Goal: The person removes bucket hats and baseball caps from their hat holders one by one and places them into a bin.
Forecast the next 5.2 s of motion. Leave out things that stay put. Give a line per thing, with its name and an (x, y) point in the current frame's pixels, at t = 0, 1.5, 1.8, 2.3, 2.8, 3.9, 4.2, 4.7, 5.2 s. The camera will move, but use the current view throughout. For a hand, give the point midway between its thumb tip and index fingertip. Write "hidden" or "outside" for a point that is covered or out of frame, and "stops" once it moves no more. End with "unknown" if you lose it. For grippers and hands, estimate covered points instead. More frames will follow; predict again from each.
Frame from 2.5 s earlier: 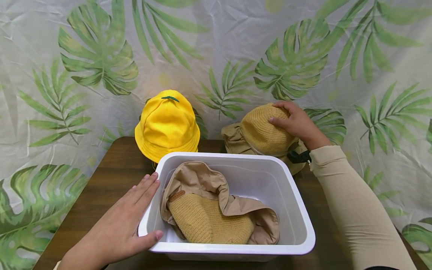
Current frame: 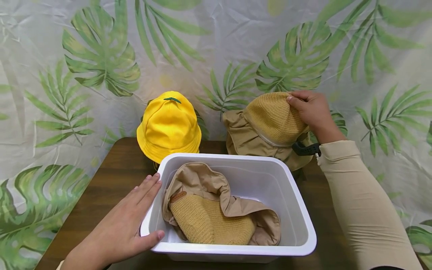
straw bucket hat with khaki brim: (270, 126) (273, 116) (272, 115) (270, 118) (272, 119) (288, 120) (290, 120) (293, 115) (271, 113)
right hand: (289, 96) (296, 81) (295, 80) (290, 82) (291, 84) (313, 86) (317, 87) (321, 78) (300, 72)

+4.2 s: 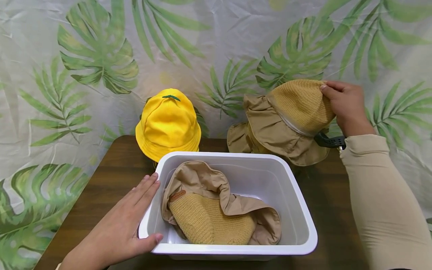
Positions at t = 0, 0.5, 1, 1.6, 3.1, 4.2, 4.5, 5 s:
straw bucket hat with khaki brim: (292, 118) (296, 112) (273, 111) (252, 122) (224, 176) (221, 179) stops
right hand: (320, 84) (324, 74) (303, 67) (274, 76) (238, 132) (224, 169) (222, 177) (221, 187)

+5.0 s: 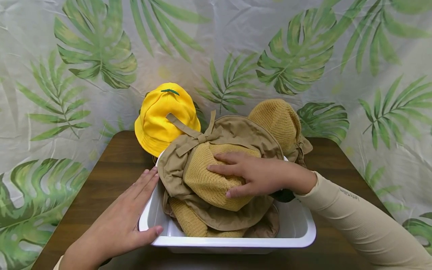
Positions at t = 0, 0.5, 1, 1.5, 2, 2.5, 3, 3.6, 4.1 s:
straw bucket hat with khaki brim: (219, 174) (219, 175) (218, 176) (219, 178) (216, 185) (214, 191) (217, 191) (215, 195) (211, 198)

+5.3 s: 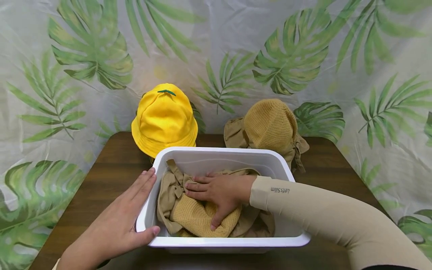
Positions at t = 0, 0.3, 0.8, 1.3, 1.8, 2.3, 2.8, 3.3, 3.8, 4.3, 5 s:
right hand: (201, 209) (200, 204) (220, 142) (272, 103) (282, 101) (279, 102) (276, 105) (276, 105) (276, 104) (278, 97) (286, 84)

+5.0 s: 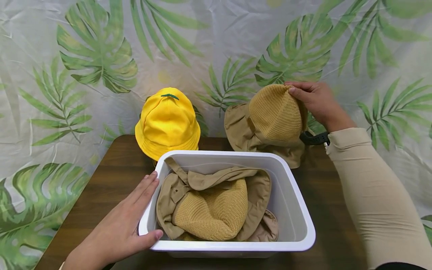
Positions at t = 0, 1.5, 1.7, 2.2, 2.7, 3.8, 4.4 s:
straw bucket hat with khaki brim: (271, 122) (264, 108) (266, 106) (275, 110) (286, 115) (299, 112) (286, 105)
right hand: (288, 88) (279, 75) (281, 73) (290, 70) (304, 76) (327, 72) (308, 61)

